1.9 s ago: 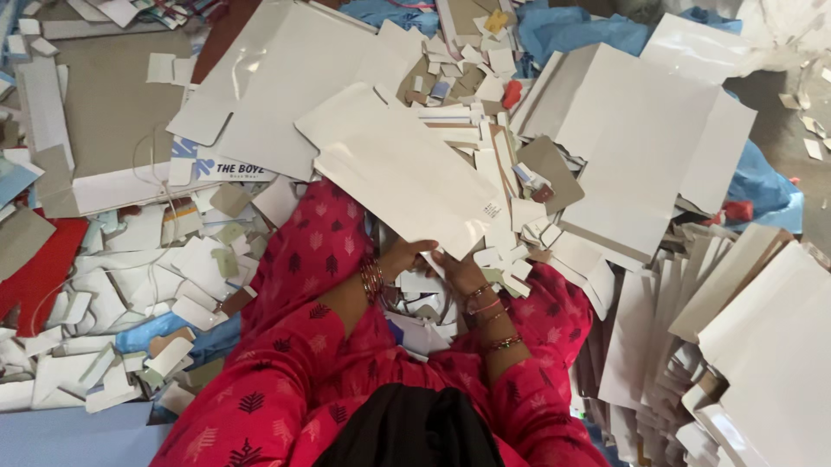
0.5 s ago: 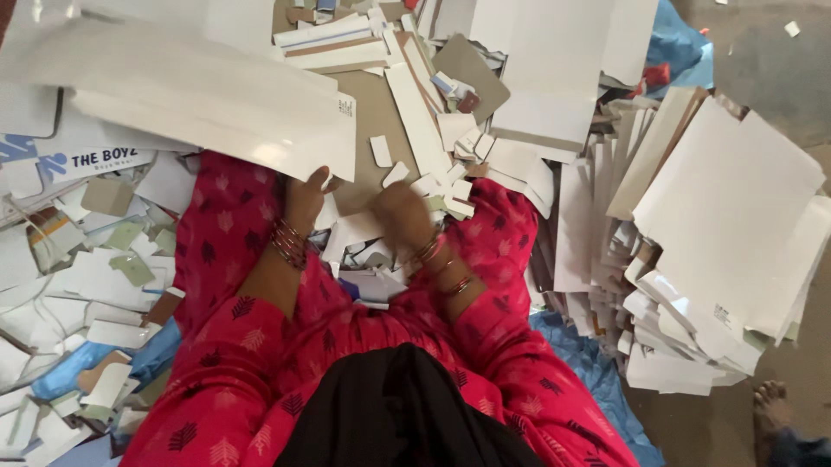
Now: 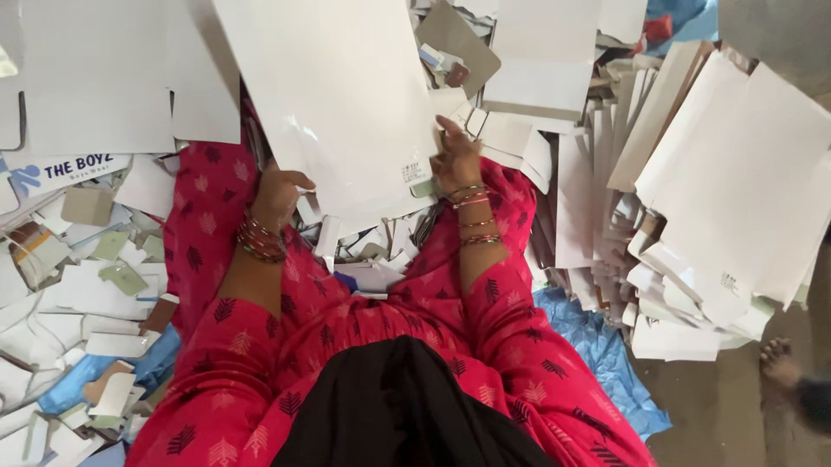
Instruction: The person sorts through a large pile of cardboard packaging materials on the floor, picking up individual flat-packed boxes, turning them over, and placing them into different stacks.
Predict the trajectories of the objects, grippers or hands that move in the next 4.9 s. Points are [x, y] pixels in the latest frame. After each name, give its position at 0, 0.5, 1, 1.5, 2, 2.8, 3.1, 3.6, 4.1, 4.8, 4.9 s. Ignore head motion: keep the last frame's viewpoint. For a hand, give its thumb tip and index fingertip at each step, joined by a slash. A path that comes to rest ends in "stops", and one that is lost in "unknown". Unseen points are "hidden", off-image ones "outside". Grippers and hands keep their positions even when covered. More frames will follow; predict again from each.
glossy white flattened box: [335, 97] [336, 80] [355, 133] [276, 97] [265, 102] [249, 111] [224, 104] [317, 112] [341, 121] [356, 127] [356, 126]
left hand: [311, 185]/[309, 163] [278, 144]/[242, 113] [231, 167]/[251, 107] [331, 173]/[339, 156] [323, 162]/[321, 151] [333, 170]/[327, 159] [311, 163]/[314, 164] [287, 193]/[284, 186] [249, 152]/[260, 144] [298, 199]/[292, 177] [303, 200]/[294, 182]
right hand: [453, 126]/[442, 115] [408, 159]/[407, 130] [466, 125]/[454, 117] [378, 168]/[378, 165] [347, 191]/[345, 170] [342, 214]/[333, 204] [306, 269]/[305, 268] [443, 132]/[420, 137] [416, 150]/[417, 141] [476, 123]/[441, 104] [479, 128]/[444, 111]

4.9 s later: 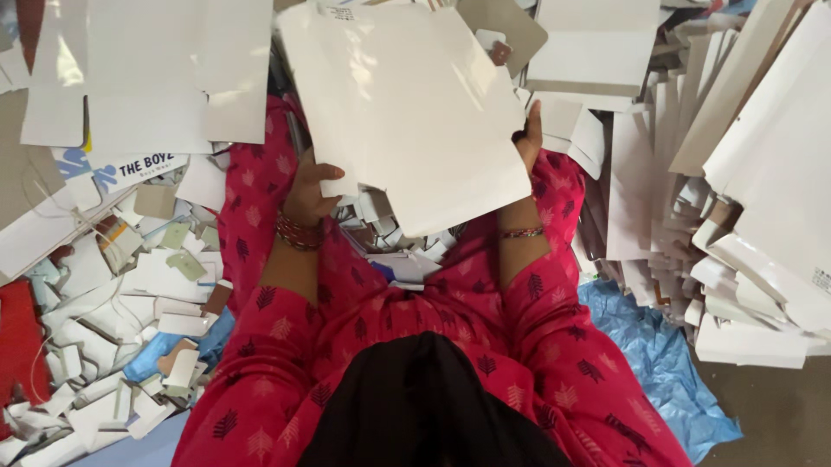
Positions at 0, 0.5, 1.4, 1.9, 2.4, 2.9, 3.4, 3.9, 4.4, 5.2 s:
glossy white flattened box: [403, 110] [379, 107] [368, 127] [366, 132] [364, 137] [374, 137] [369, 140] [390, 129] [431, 114] [446, 153]
left hand: [351, 188]/[342, 170] [322, 157]/[324, 169] [341, 200]/[363, 173] [348, 214]/[361, 189] [362, 164]/[345, 135] [360, 143]/[349, 139] [377, 107]/[354, 80] [370, 101]/[338, 63] [377, 111]/[372, 52] [409, 164]/[427, 142]
right hand: [534, 106]/[497, 89] [468, 154]/[471, 107] [363, 187]/[365, 147] [369, 175]/[368, 127] [371, 162]/[369, 125] [375, 156]/[379, 122] [380, 104]/[386, 75] [401, 94]/[408, 68] outside [500, 183]/[456, 164]

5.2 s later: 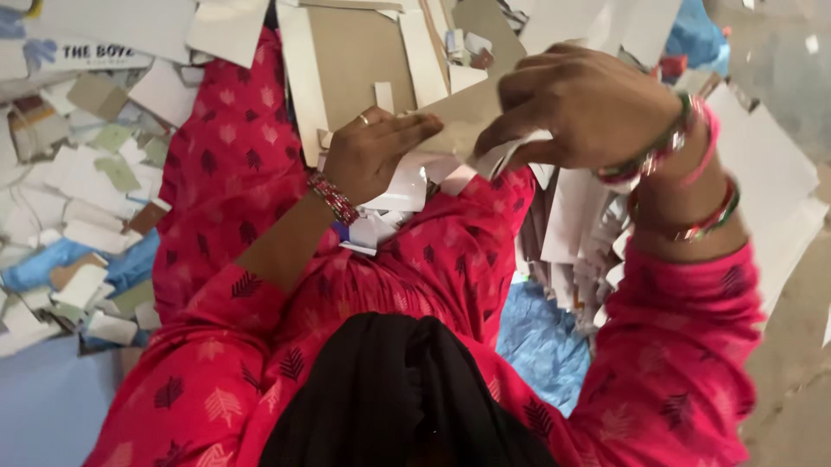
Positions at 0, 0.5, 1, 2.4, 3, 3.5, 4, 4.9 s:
glossy white flattened box: [461, 136] [490, 143] [509, 138] [444, 135] [458, 158] [325, 64] [323, 70] [321, 90]
left hand: [407, 139]/[436, 122] [421, 160]/[433, 106] [399, 134]/[425, 109] [313, 109]/[298, 19] [369, 179]/[370, 137] [230, 83]/[241, 65] [271, 105]/[274, 96] [313, 124]/[271, 97]
right hand: [518, 177]/[483, 147] [477, 170]/[477, 163] [518, 219]/[520, 217] [576, 122]/[585, 124] [596, 130]/[609, 124] [509, 57]/[503, 45] [424, 79]/[424, 41] [364, 146]/[367, 80]

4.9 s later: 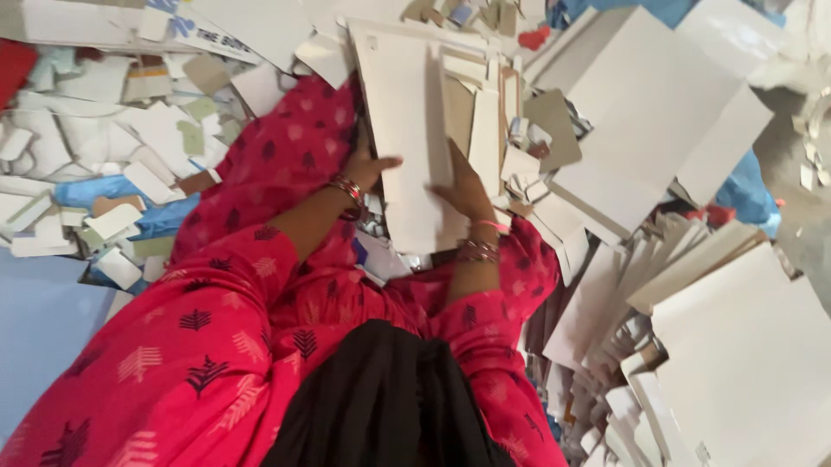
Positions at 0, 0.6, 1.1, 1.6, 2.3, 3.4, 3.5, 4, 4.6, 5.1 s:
glossy white flattened box: [409, 136] [439, 122] [425, 122] [569, 139] [737, 368] [733, 330] stops
brown flattened box with white flaps: [465, 117] [465, 117] [465, 117] [465, 117] [465, 117] [444, 164] [445, 179] [472, 131] [568, 111] [626, 157]
tan printed KIDZ Smile box: hidden hidden hidden hidden hidden hidden hidden hidden [607, 138] [523, 146]
left hand: [394, 160]/[365, 128] [378, 130]/[385, 124] [385, 146]/[387, 136] [397, 176]/[405, 160] [407, 170]/[409, 162] [393, 221]/[399, 195] [395, 218]/[399, 191] [396, 153]/[385, 126] [398, 162]/[388, 142] [401, 153]/[388, 126]
right hand: [430, 191]/[453, 140] [534, 213]/[518, 172] [451, 206]/[457, 193] [551, 236]/[566, 227] [677, 407]/[684, 407] [464, 212]/[487, 200] [462, 221]/[480, 206] [526, 171]/[538, 154] [548, 191]/[590, 188] [570, 204]/[597, 209]

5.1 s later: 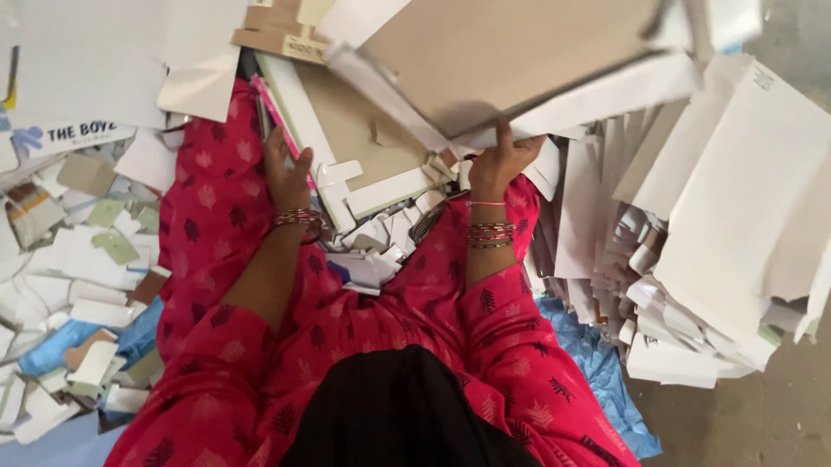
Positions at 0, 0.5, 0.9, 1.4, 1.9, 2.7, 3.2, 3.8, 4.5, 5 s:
brown flattened box with white flaps: [519, 52] [377, 87] [365, 102] [361, 119] [348, 127] [351, 123] [345, 126] [354, 122] stops
left hand: [305, 147]/[278, 124] [278, 136]/[279, 131] [297, 156]/[289, 142] [300, 153]/[296, 144] [289, 145]/[290, 139] [289, 145]/[290, 135] [292, 145]/[291, 137] [297, 141]/[295, 136] [297, 142]/[295, 137] [287, 145]/[283, 134]
right hand: [500, 119]/[533, 107] [400, 159]/[418, 129] [427, 115]/[459, 91] [400, 182]/[365, 152] [388, 175]/[357, 152] [413, 130]/[404, 131] [399, 131]/[398, 140] [396, 171]/[377, 154] [372, 173]/[408, 170] [378, 173]/[387, 167]

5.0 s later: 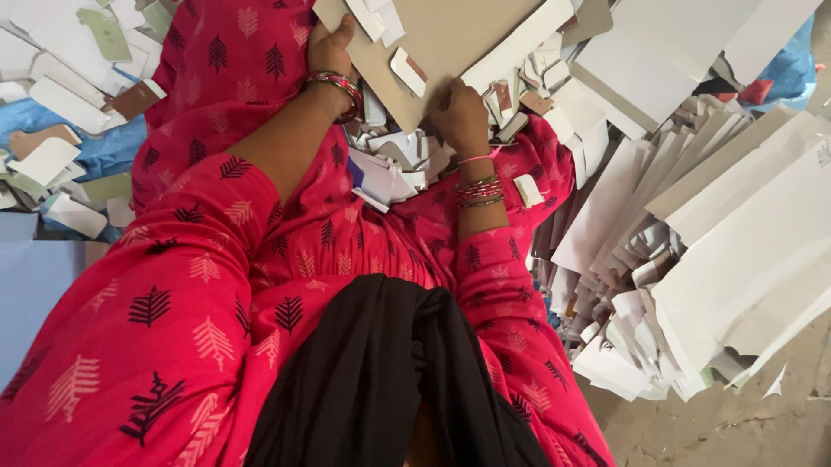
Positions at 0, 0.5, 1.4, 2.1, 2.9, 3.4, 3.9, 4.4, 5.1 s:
brown flattened box with white flaps: [441, 32] [439, 33] [432, 30] [410, 29] [416, 62] [409, 43] outside outside [636, 67]
left hand: [348, 19]/[346, 3] [343, 12]/outside [335, 8]/outside [373, 54]/[376, 29] [357, 18]/[363, 9] outside outside outside/[384, 1] outside
right hand: [435, 98]/[447, 96] [458, 98]/[453, 97] [434, 118]/[414, 89] [435, 72]/[472, 22] [372, 112]/[370, 100] [373, 172]/[371, 162] [547, 86]/[555, 81] [473, 108]/[497, 79] [579, 115]/[587, 114]

